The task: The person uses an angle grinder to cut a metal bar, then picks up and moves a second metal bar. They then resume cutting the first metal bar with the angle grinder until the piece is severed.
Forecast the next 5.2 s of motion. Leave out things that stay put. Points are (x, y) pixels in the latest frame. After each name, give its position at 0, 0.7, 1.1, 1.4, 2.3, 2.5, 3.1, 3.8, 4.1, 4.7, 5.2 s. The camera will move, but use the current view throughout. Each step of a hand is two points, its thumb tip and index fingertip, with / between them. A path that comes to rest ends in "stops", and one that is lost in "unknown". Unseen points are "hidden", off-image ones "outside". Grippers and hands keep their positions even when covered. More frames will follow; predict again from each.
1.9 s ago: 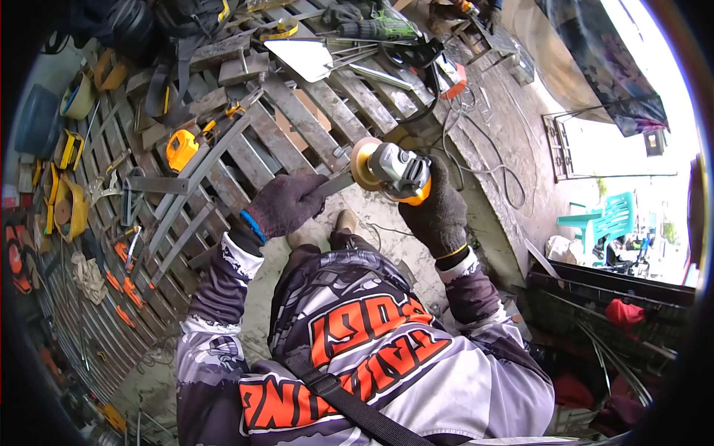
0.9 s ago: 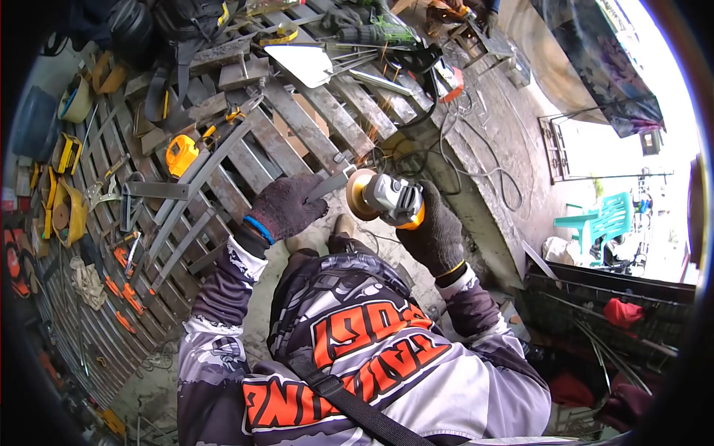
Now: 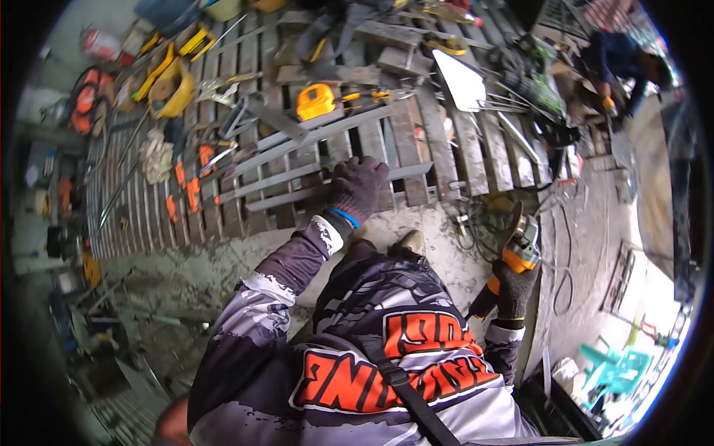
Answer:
orange and silver angle grinder: (517, 254) (508, 227) (509, 228) (509, 238) (501, 229) (490, 228) (422, 281) (409, 303) (410, 291) (411, 282) (415, 284)
long grey flat metal bar: (326, 190) (294, 197) (286, 176) stops
long grey flat metal bar: (311, 136) (311, 136) (311, 136) (314, 141) (296, 189) (287, 171) (361, 192) (358, 199) (364, 202) stops
left hand: (376, 183)/(377, 172) (321, 198)/(319, 182) (320, 156)/(316, 142) (345, 142)/(339, 119) (347, 203)/(349, 183) (331, 188)/(335, 164) (344, 202)/(349, 186) (346, 209)/(352, 193) (351, 213)/(354, 197) (356, 214)/(361, 196) (359, 213)/(365, 191)
right hand: (497, 263)/(520, 244) (491, 236)/(509, 213) (492, 241)/(512, 216) (488, 248)/(511, 223) (481, 240)/(494, 214) (476, 241)/(493, 217) (400, 285)/(429, 268) (384, 305)/(413, 290) (384, 293)/(413, 280) (385, 285)/(412, 272) (392, 287)/(413, 275)

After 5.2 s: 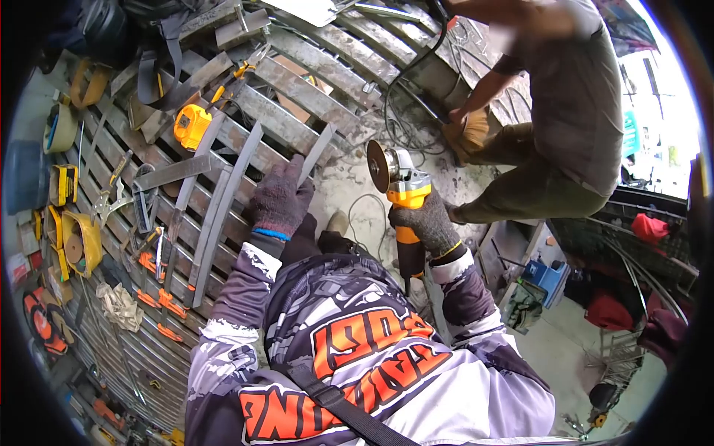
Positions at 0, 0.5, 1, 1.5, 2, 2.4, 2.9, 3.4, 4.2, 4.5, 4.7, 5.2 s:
orange and silver angle grinder: (408, 194) (392, 170) (384, 157) (373, 153) (373, 153) (374, 152) (373, 151) (373, 149) (373, 151) (373, 150) stops
long grey flat metal bar: (307, 166) (313, 150) (311, 147) (312, 143) stops
left hand: (307, 181)/(295, 159) (314, 177)/(302, 145) stops
right hand: (392, 214)/(399, 189) (377, 195)/(382, 167) (369, 180)/(377, 152) (359, 177)/(363, 151) (359, 179)/(367, 152) (358, 177)/(369, 150) (358, 177)/(369, 147) (356, 176)/(364, 147) (359, 175)/(364, 152) (359, 175)/(364, 151) (358, 175)/(363, 149) (356, 173)/(364, 143)

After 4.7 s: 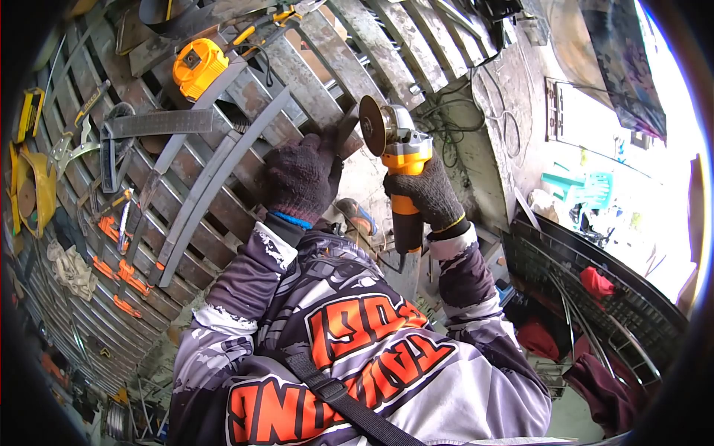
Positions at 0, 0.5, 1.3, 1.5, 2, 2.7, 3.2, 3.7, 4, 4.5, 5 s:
orange and silver angle grinder: (406, 159) (410, 157) (406, 160) (406, 159) (407, 155) (407, 150) (405, 145) (409, 151) (408, 157) (408, 155) (407, 147)
left hand: (335, 161)/(327, 126) (335, 161)/(329, 126) (334, 159)/(330, 127) (333, 160)/(326, 134) (334, 160)/(328, 128) (336, 163)/(325, 141) (337, 165)/(323, 147) (337, 160)/(329, 132) (339, 158)/(321, 154) (336, 159)/(331, 130) (336, 161)/(327, 137)
right hand: (386, 183)/(395, 154) (388, 183)/(399, 150) (385, 183)/(397, 152) (385, 183)/(396, 152) (387, 177)/(394, 148) (385, 175)/(395, 144) (386, 168)/(394, 135) (386, 177)/(396, 144) (386, 181)/(396, 149) (389, 180)/(396, 146) (385, 175)/(395, 140)

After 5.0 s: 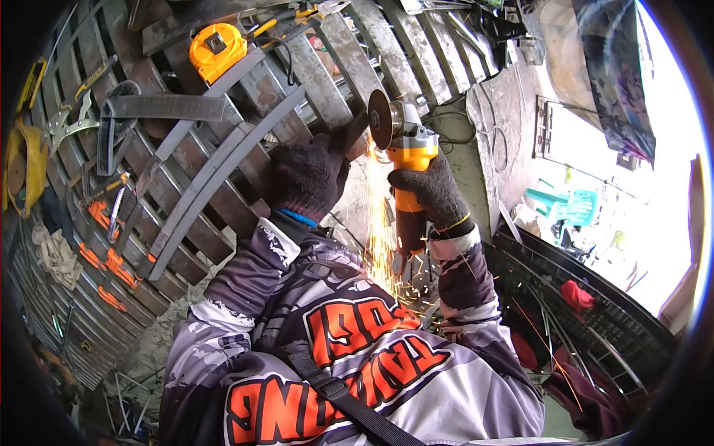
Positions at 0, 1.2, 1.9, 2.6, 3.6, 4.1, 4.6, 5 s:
orange and silver angle grinder: (413, 155) (413, 161) (412, 152) (409, 151) (412, 164) (412, 162) (413, 159) (459, 159)
left hand: (343, 163)/(336, 139) (342, 163)/(337, 134) (349, 163)/(331, 159) (347, 161)/(333, 153) (341, 159)/(339, 138) (344, 165)/(330, 158) (341, 166)/(327, 161) (348, 165)/(342, 143)
right hand: (390, 180)/(401, 148) (393, 182)/(402, 153) (391, 175)/(403, 141) (386, 176)/(397, 141) (392, 187)/(404, 155) (393, 184)/(403, 153) (390, 184)/(401, 149) (437, 176)/(444, 149)

